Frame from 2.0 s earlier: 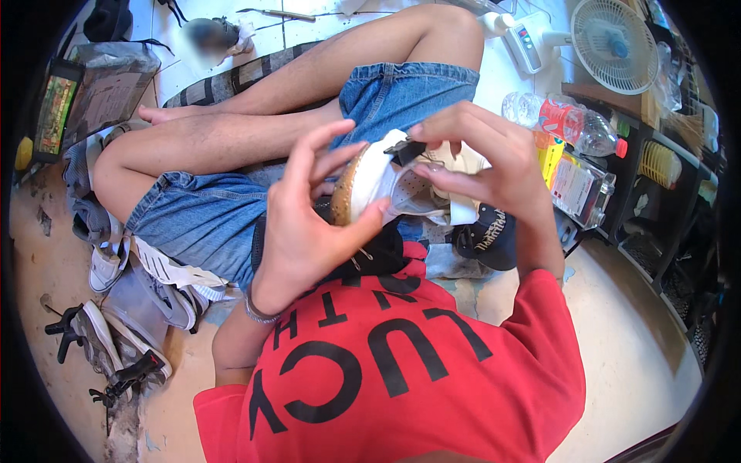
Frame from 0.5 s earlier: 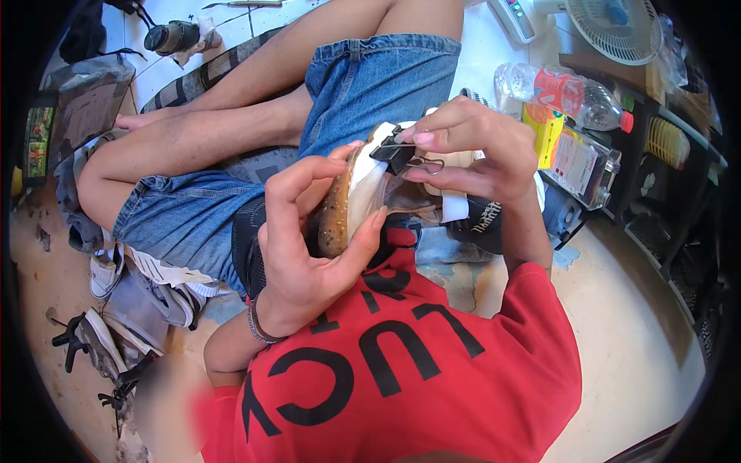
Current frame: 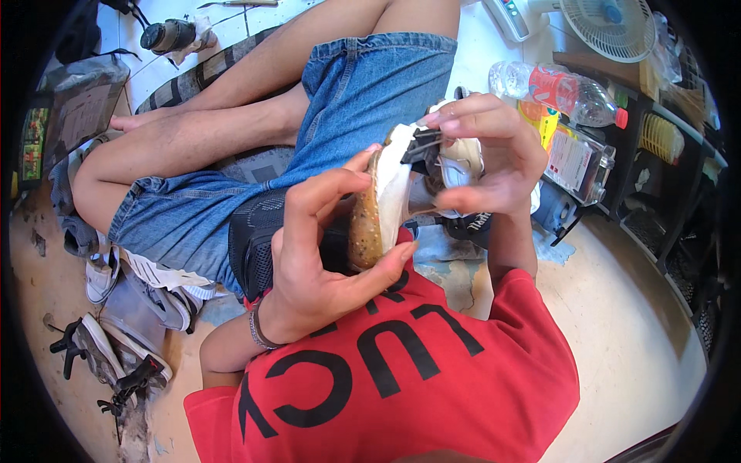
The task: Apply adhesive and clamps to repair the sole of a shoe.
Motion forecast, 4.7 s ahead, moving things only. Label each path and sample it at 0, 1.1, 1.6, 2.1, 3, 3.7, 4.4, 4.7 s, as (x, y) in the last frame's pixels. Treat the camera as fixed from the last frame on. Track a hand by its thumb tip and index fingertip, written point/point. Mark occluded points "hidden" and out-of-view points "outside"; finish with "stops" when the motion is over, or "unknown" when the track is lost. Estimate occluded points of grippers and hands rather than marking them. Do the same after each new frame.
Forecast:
white strap shoe with brown sole: (405, 191) (372, 217) (369, 211) (369, 216) (353, 227) (348, 227) (312, 215) (304, 197)
black binder clip: (421, 145) (406, 175) (382, 167) (374, 164) (370, 189) (364, 193) (276, 212) (259, 181)
left hand: (405, 251)/(360, 174) (349, 225)/(321, 124) (342, 230)/(324, 160) (339, 236)/(315, 169) (332, 256)/(295, 180) (332, 251)/(298, 180) (233, 258)/(177, 199) (218, 229)/(178, 174)
right hand: (426, 187)/(444, 121) (423, 208)/(469, 163) (410, 197)/(443, 164) (403, 192)/(425, 151) (393, 214)/(423, 174) (386, 215)/(367, 175) (336, 210)/(331, 168) (317, 189)/(319, 142)

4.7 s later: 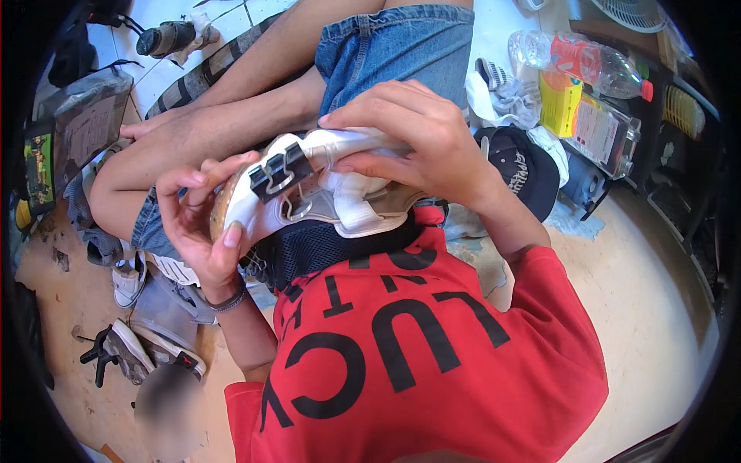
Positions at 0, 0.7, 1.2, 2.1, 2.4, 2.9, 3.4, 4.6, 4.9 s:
white strap shoe with brown sole: (330, 185) (321, 170) (323, 169) (312, 181) (311, 175) (307, 128) (320, 134) (233, 162) (244, 182)
black binder clip: (280, 172) (275, 149) (262, 151) (290, 159) (252, 163) hidden hidden hidden hidden
black spring clamp with blue tips: hidden hidden hidden hidden hidden hidden hidden outside (232, 87)
left hand: (241, 226)/(194, 175) (233, 194)/(200, 150) (279, 194)/(247, 127) (267, 189)/(242, 145) (250, 177)/(235, 131) (242, 129)/(237, 113) (248, 121)/(250, 111) (177, 153)/(168, 138) (191, 175)/(177, 160)
right hand: (343, 175)/(341, 126) (353, 147)/(351, 115) (343, 135)/(334, 111) (347, 189)/(328, 128) (296, 195)/(270, 147) unknown

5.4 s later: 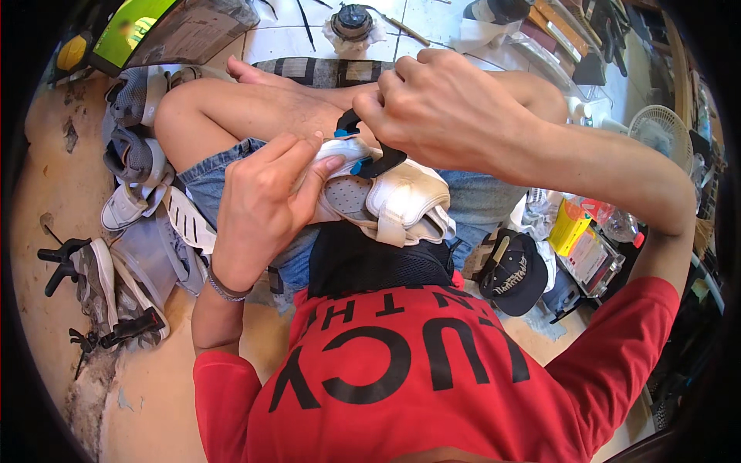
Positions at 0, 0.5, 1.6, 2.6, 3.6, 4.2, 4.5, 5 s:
white strap shoe with brown sole: (382, 194) (388, 205) (391, 217) (381, 208) (370, 183) (383, 178) (450, 185) (469, 215)
black spring clamp with blue tips: (373, 141) (368, 160) (373, 142) (337, 124) (307, 118) (318, 113) (398, 92) (441, 136)
black binder clip: hidden hidden hidden hidden hidden hidden (575, 104) (555, 127)
left hand: (331, 163)/(322, 139) (339, 172)/(329, 149) (332, 189)/(321, 165) (315, 184)/(306, 165) (299, 165)/(289, 144) (307, 155)/(295, 136) (382, 164)/(373, 129) (414, 211)/(405, 168)
right hand: (396, 123)/(398, 101) (384, 127)/(397, 116) (415, 127)/(385, 84) (392, 189)/(397, 172) outside outside/(595, 3) (572, 113)/(589, 92) (546, 129)/(574, 122)

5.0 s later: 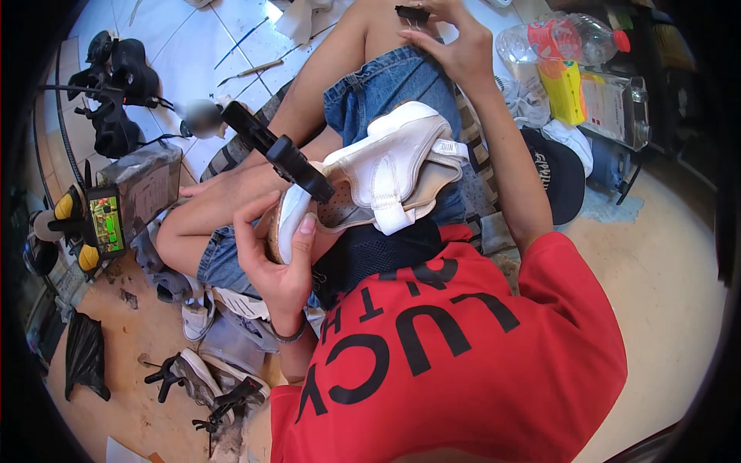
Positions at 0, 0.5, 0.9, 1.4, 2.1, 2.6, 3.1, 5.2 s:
white strap shoe with brown sole: (370, 179) (363, 182) (366, 187) (372, 196) (365, 184) (361, 189) (362, 185) (356, 199)
black spring clamp with blue tips: (278, 150) (282, 143) (302, 141) (333, 142) (297, 138) (281, 140) (282, 139) (279, 152)
black binder clip: (412, 16) (394, 142) (397, 133) (409, 130) (388, 122) (366, 128) (360, 124) hidden
left hand: (305, 218)/(272, 196) (308, 219)/(274, 195) (319, 221)/(281, 204) (338, 229)/(294, 205) (312, 227)/(275, 191) (296, 223)/(268, 195) (301, 224)/(275, 197) (303, 233)/(273, 206)
right hand: (407, 27)/outside (416, 169)/(414, 131) (412, 154)/(418, 116) (417, 150)/(419, 111) (390, 141)/(388, 97) (361, 121)/(359, 98) (349, 108)/(351, 97) (357, 157)/(346, 136)

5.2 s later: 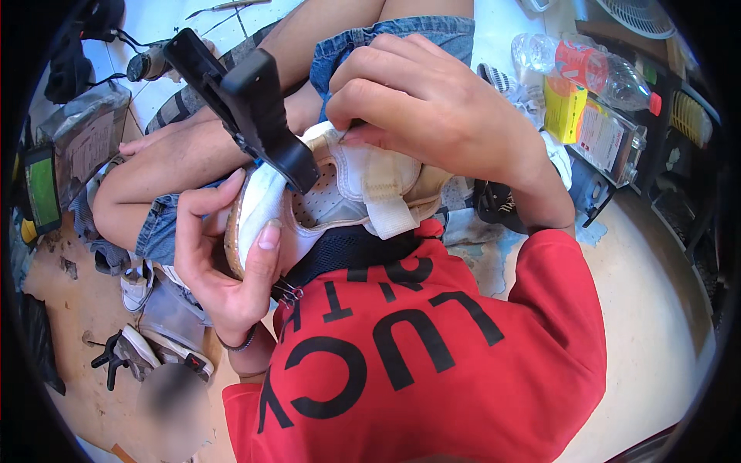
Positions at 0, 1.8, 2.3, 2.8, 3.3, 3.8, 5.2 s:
white strap shoe with brown sole: (342, 191) (274, 268) (246, 276) (258, 299) (261, 316) (249, 304) (233, 241)
black spring clamp with blue tips: (249, 113) (145, 242) (163, 288) (180, 327) (183, 336) (179, 334) (146, 287)
black binder clip: hidden (217, 194) (200, 245) (211, 285) (215, 304) (210, 297) hidden
left hand: (269, 228)/(232, 188) (176, 300)/(164, 256) (168, 254)/(189, 190) (187, 269)/(235, 182) (201, 283)/(249, 202) (200, 280)/(239, 198) (219, 211)/(213, 197)
right hand: (356, 140)/(351, 112) (306, 291)/(249, 228) (243, 268)/(212, 231) (251, 252)/(235, 238) (256, 294)/(239, 284) (236, 279)/(238, 264) (222, 208)/(212, 190)

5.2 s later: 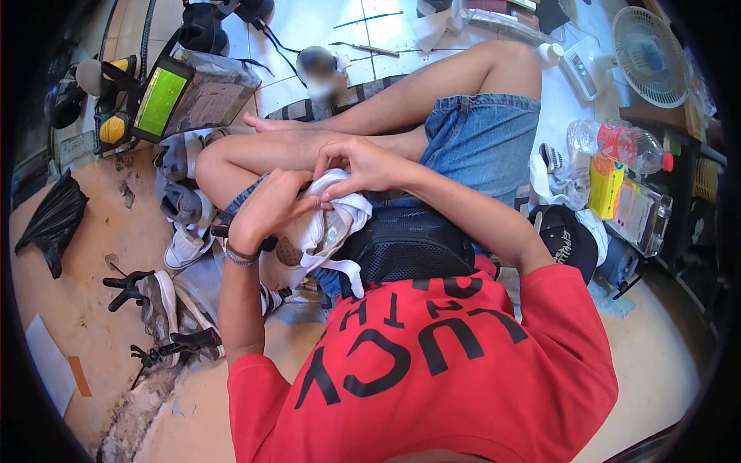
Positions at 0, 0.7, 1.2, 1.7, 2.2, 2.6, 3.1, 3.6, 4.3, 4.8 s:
white strap shoe with brown sole: (322, 229) (326, 222) (328, 207) (331, 203) (332, 205) (332, 208) (330, 208) (329, 211) (333, 219) (335, 216)
left hand: (323, 199)/(319, 188) (323, 197)/(325, 181) (331, 175)/(325, 171) (332, 174)/(328, 172) (334, 175)/(329, 174) (333, 178)/(328, 176) (334, 177)/(329, 175) (334, 179)/(329, 176) (340, 185)/(327, 183) (337, 184)/(327, 181)
right hand: (325, 198)/(320, 183) (339, 166)/(338, 157) outside outside outside outside outside outside outside outside

